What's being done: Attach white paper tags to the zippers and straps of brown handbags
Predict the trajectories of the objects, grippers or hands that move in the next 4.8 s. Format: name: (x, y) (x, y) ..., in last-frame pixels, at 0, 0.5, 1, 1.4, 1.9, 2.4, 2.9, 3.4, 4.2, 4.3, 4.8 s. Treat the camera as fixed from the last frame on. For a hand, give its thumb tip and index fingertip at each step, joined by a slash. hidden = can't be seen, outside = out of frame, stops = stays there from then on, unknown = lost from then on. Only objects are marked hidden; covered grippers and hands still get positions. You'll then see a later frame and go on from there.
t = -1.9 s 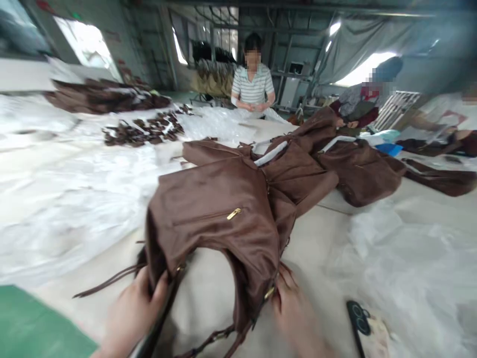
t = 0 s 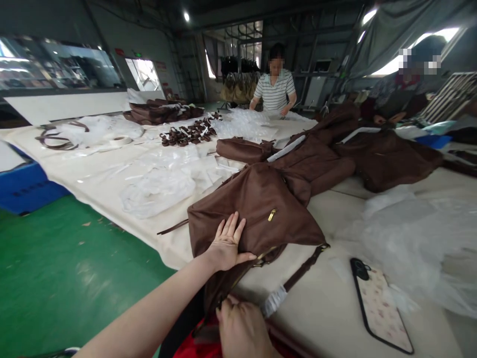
brown handbag with gold zipper pull: (250, 219) (243, 218) (244, 220) (244, 220) (243, 219) (242, 222) (242, 219) (242, 220) (253, 246) stops
small white paper tag: hidden hidden hidden hidden hidden hidden hidden (377, 303) (396, 304) (384, 298) (300, 292)
left hand: (252, 258)/(242, 221) (248, 254)/(242, 221) (247, 253)/(242, 221) (247, 253)/(242, 222) (248, 253)/(242, 222) (262, 260)/(259, 231) (252, 263)/(258, 236) (265, 257)/(269, 228) (253, 270)/(281, 276) (254, 281)/(280, 281) (266, 262)/(273, 282)
right hand: (223, 318)/(221, 320) (362, 281)/(365, 269) (355, 276)/(364, 263) (352, 276)/(363, 263) (352, 275)/(363, 264) (353, 276)/(363, 264) (352, 274)/(362, 264) (367, 314)/(376, 299) (412, 320)/(396, 296) (404, 311)/(385, 293) (324, 311)/(306, 292)

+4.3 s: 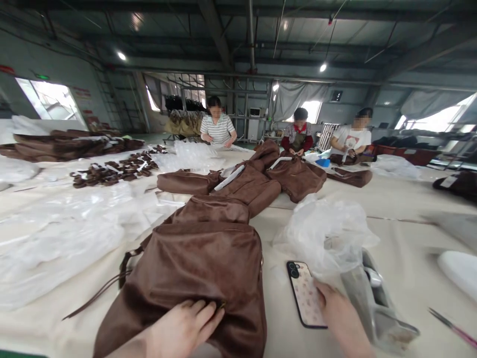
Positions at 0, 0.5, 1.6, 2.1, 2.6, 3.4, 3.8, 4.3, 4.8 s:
brown handbag with gold zipper pull: (195, 288) (190, 288) (203, 284) (206, 285) (203, 288) (197, 301) (199, 300) (201, 298) (201, 291)
small white paper tag: (313, 288) (237, 312) (218, 306) (222, 316) (216, 323) (217, 327) (215, 326) (207, 326) (208, 326)
left hand: (200, 326)/(228, 312) (204, 295)/(216, 316) (222, 301)/(219, 310) (219, 317)/(223, 326) (215, 323)/(222, 329) (218, 334)/(225, 341) (218, 327)/(221, 336) (211, 324)/(215, 328) (209, 324)/(214, 330)
right hand: (324, 292)/(314, 283) (255, 320)/(242, 309) (241, 296)/(239, 303) (237, 312)/(235, 320) (225, 317)/(225, 325) (222, 335)/(221, 345) (225, 333)/(222, 341) (215, 329)/(212, 333) (211, 332)/(214, 337)

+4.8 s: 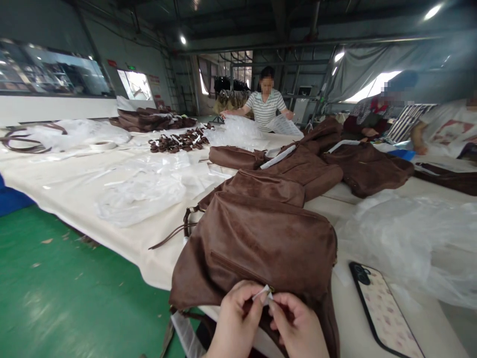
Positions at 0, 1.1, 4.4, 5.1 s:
left hand: (267, 294)/(270, 301) (267, 293)/(272, 296) (257, 307)/(261, 288) (263, 308)/(269, 313)
right hand: (268, 302)/(267, 306) (273, 293)/(270, 315) (282, 319)/(281, 339) (266, 313)/(263, 322)

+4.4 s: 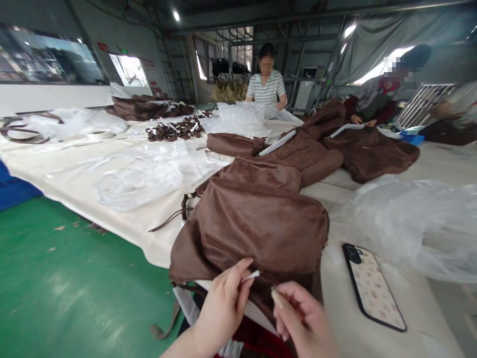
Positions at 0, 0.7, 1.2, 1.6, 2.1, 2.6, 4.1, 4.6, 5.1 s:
small white paper tag: (253, 275) (254, 277) (256, 286) (255, 284) (256, 282) (255, 282) (258, 288) (274, 281) hidden
left hand: (248, 281)/(252, 265) (253, 282)/(259, 287) (251, 297)/(259, 298) (249, 300)/(260, 286) (251, 289)/(258, 282) (247, 301)/(261, 286) (254, 303)/(261, 285) (269, 268)/(269, 261) (270, 261)/(268, 263)
right hand: (269, 291)/(269, 308) (257, 286)/(254, 294) (248, 282)/(252, 302) (259, 285)/(256, 297) (259, 285)/(251, 292) (265, 285)/(250, 288) (258, 281)/(247, 294) (274, 284)/(268, 290) (280, 266)/(270, 271)

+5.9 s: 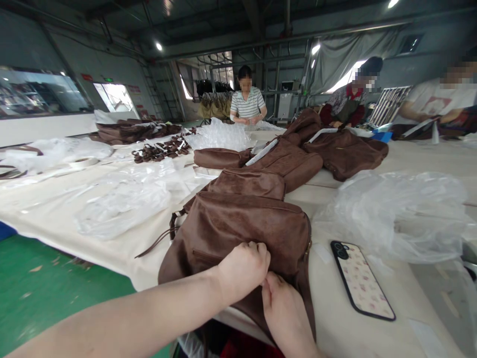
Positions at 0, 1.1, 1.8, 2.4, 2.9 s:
left hand: (261, 267)/(260, 265) (262, 264)/(259, 265) (262, 277)/(260, 274) (261, 269)/(260, 268) (243, 288)/(248, 233)

